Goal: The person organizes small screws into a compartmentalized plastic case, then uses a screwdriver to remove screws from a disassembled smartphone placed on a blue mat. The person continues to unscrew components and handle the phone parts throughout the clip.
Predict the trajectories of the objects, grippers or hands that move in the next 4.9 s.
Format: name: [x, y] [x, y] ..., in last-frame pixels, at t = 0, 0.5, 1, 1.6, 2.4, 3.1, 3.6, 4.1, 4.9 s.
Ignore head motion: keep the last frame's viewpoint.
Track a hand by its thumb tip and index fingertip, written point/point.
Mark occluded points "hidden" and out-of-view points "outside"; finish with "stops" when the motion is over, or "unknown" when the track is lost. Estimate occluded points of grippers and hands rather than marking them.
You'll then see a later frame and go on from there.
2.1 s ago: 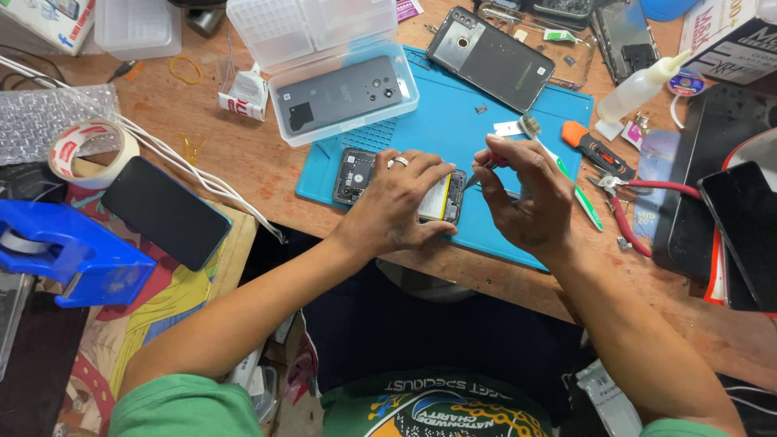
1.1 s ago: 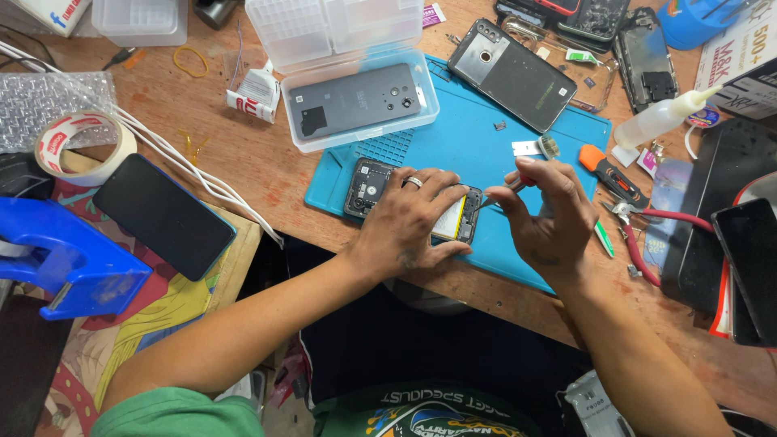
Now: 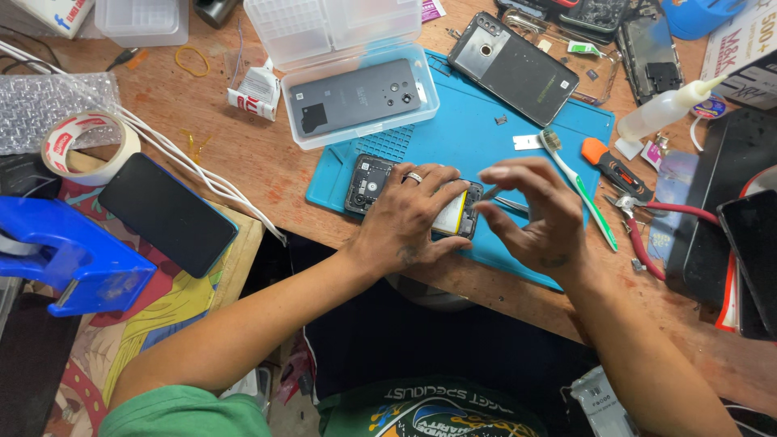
right hand: [482, 208]/[495, 175] [488, 192]/[498, 168] [495, 192]/[505, 165] [480, 201]/[498, 170] [480, 199]/[501, 168] [485, 196]/[502, 165] [482, 195]/[501, 164] [496, 193]/[508, 165] [491, 194]/[504, 167]

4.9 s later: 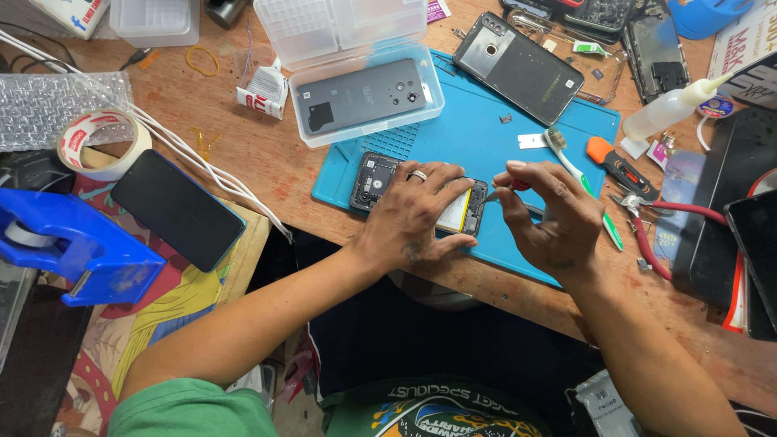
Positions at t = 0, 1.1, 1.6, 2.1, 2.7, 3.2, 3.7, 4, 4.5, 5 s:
small red-capped precision screwdriver: [506, 189] [507, 183] [516, 180] [516, 181] [528, 173] stops
left hand: [478, 251]/[470, 182] [478, 250]/[470, 181] [478, 249]/[470, 182] [479, 242]/[470, 182] [482, 217]/[477, 206] [486, 209]/[482, 202] [478, 203]/[469, 208] [475, 208]/[471, 206] [473, 204]/[472, 203] [473, 205]/[473, 200]
right hand: [496, 190]/[510, 164] [500, 185]/[515, 148] [504, 185]/[532, 144] [505, 186]/[532, 148] [516, 175]/[551, 136] stops

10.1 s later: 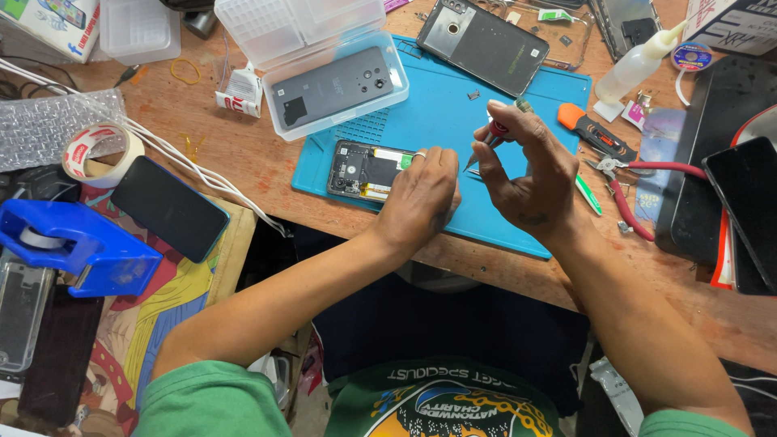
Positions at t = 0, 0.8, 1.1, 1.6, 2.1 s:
small red-capped precision screwdriver: [487, 143] [486, 144] [486, 142] [483, 131] [456, 184]
left hand: [453, 184]/[443, 180] [451, 186]/[447, 180] [457, 183]/[446, 175] [440, 173]/[437, 168] [416, 197]/[417, 188]
right hand: [475, 143]/[494, 103] [476, 143]/[494, 103] [475, 143]/[492, 104] [482, 137]/[486, 93] [461, 191]/[455, 175]

